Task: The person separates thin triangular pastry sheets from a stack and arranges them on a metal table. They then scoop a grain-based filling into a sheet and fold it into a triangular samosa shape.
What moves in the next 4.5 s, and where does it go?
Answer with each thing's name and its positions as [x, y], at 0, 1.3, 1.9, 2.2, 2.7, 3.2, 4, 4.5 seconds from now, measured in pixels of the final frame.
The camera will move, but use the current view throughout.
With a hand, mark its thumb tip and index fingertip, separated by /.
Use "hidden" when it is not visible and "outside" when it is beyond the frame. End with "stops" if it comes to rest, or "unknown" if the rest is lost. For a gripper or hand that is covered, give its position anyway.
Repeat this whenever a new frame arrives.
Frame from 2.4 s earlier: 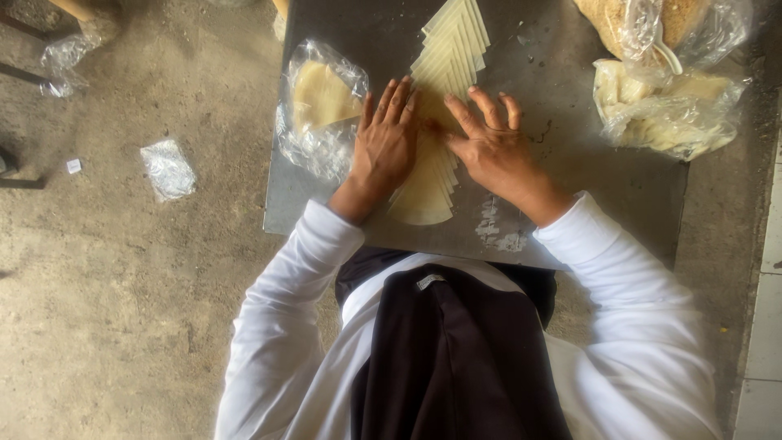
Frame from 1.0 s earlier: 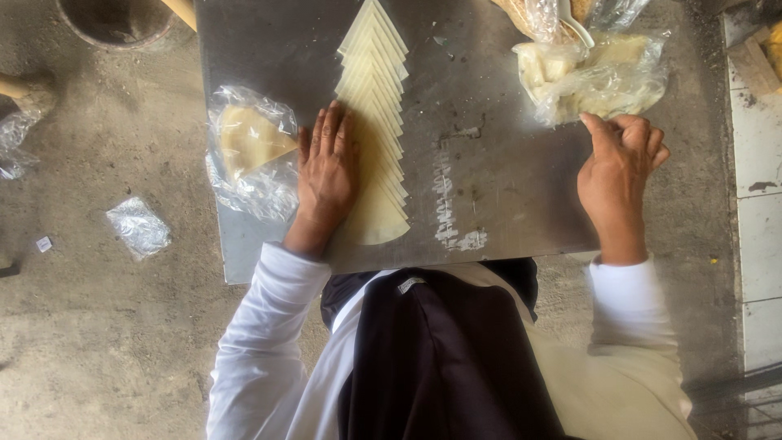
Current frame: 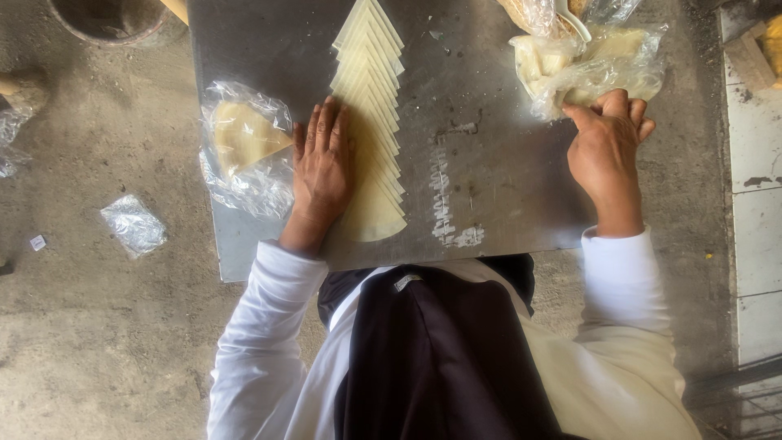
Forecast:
left hand: [350, 140]/[341, 105] [350, 136]/[341, 101] [351, 132]/[340, 100] [346, 126]/[341, 99] [344, 125]/[343, 99] [348, 126]/[344, 96] [346, 89]/[347, 52] [351, 87]/[347, 56]
right hand: [585, 130]/[563, 114] [580, 119]/[561, 116] [414, 134]/[374, 122] [396, 123]/[373, 113] [408, 108]/[378, 95] [402, 107]/[369, 97] [408, 90]/[376, 83] [416, 57]/[380, 52]

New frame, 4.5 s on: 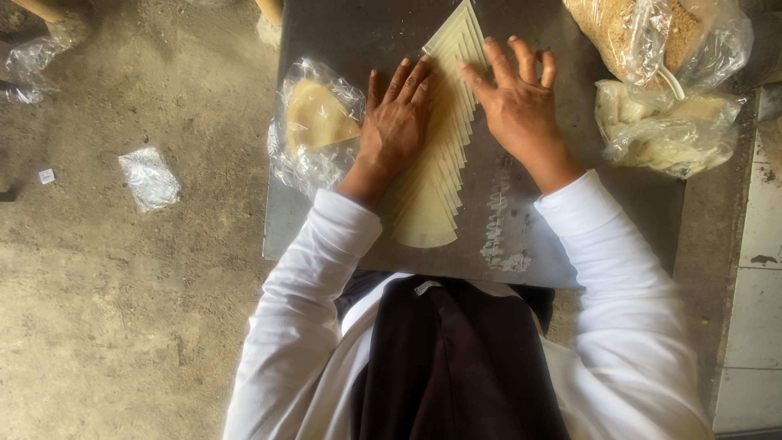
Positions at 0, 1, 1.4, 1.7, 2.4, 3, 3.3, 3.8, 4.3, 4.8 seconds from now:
right hand: [496, 85]/[463, 73] [532, 152]/[496, 130] [669, 210]/[655, 182] [652, 197]/[652, 161] [646, 195]/[631, 172] [562, 161]/[541, 143] [490, 113]/[458, 86] [488, 85]/[457, 66] [488, 95]/[453, 85] [485, 67]/[458, 45]

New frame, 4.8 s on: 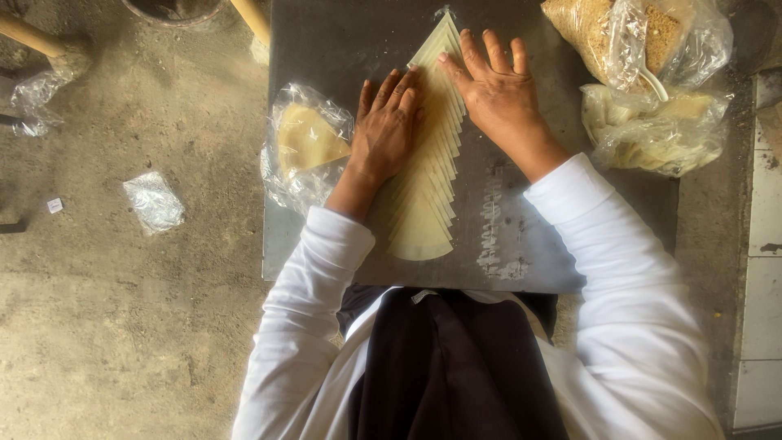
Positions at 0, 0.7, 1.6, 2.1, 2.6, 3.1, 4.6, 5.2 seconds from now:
right hand: [473, 78]/[444, 58] [471, 62]/[447, 32] [639, 198]/[632, 158] [639, 191]/[616, 170] [643, 192]/[618, 186] [640, 188]/[619, 161] [660, 196]/[635, 169] [625, 179]/[612, 160]

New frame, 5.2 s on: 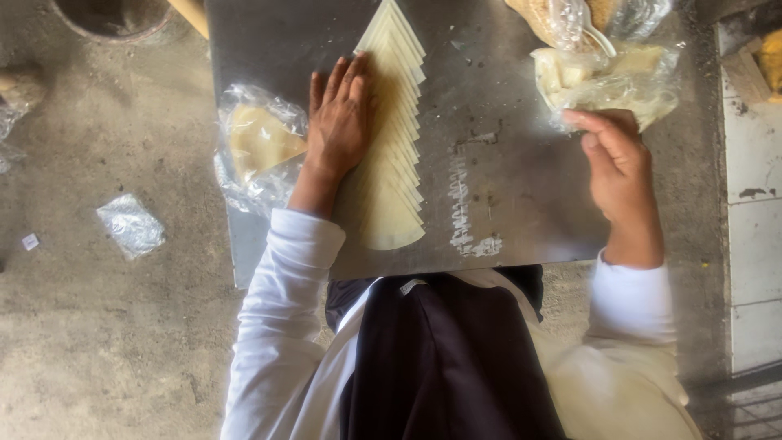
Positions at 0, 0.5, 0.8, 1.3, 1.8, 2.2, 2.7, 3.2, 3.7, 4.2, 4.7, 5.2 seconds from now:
left hand: [369, 94]/[361, 67] [372, 86]/[364, 62] [369, 65]/[367, 53] [368, 63]/[367, 42] [365, 68]/[369, 47] [369, 65]/[370, 45] [370, 65]/[370, 46] [370, 59]/[370, 35] [370, 64]/[370, 44] [362, 54]/[363, 24] [361, 125]/[353, 113] [372, 168]/[362, 160]
right hand: [583, 136]/[567, 118] [428, 52]/[382, 26] [412, 38]/[380, 24] [435, 36]/[387, 28] [425, 25]/[382, 12] outside outside outside [434, 16]/outside [446, 73]/[423, 57] [480, 130]/[465, 109] [475, 135]/[465, 121]

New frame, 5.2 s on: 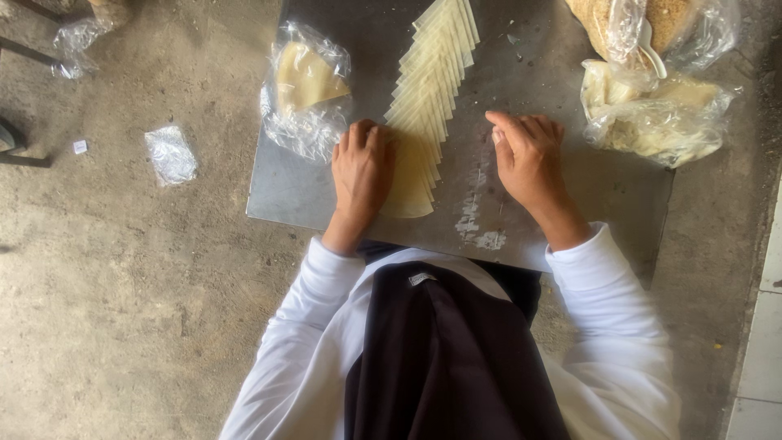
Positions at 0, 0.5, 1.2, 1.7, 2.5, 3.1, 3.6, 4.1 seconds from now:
small fanned bunch of pastry sheets: [413, 178] [413, 178] [413, 178] [413, 178] [413, 178] [417, 175] [411, 146] [509, 76]
left hand: [391, 141]/[384, 131] [397, 138]/[391, 137] [396, 141]/[384, 132] [407, 142]/[398, 140] [411, 148]/[400, 139] [411, 152]/[406, 145] [444, 97]/[435, 91] [519, 27]/outside
right hand: [497, 132]/[491, 116] [494, 139]/[487, 123] [492, 142]/[486, 124] [490, 143]/[485, 128] [489, 144]/[484, 127] [487, 145]/[482, 128] [525, 122]/[525, 102] [566, 107]/[569, 88]

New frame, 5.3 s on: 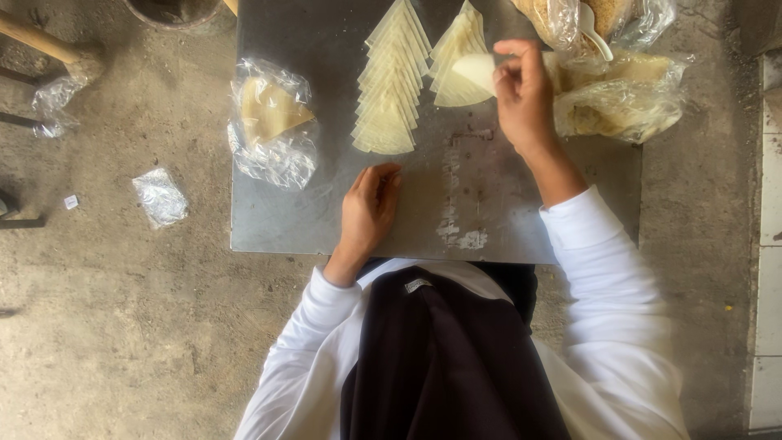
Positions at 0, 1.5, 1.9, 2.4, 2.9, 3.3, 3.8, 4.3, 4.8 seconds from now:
single triangular pastry sheet: [478, 72] [432, 164] stops
white plastic spoon: [593, 31] [593, 31] [587, 37] [626, 14] [603, 30] [609, 27] [620, 34] [499, 136] [443, 183]
left hand: [396, 178]/[393, 168] [410, 176]/[404, 167] [407, 177]/[399, 169] [412, 176]/[399, 164] [409, 179]/[399, 168] [406, 180]/[396, 168] stops
right hand: [494, 67]/[498, 43] [459, 167]/[455, 164] [585, 57]/[600, 37] [624, 13]/outside [615, 25]/[613, 24] [638, 26]/[634, 21] [655, 28]/[650, 24] [544, 140]/[541, 138] [475, 185]/[475, 183]

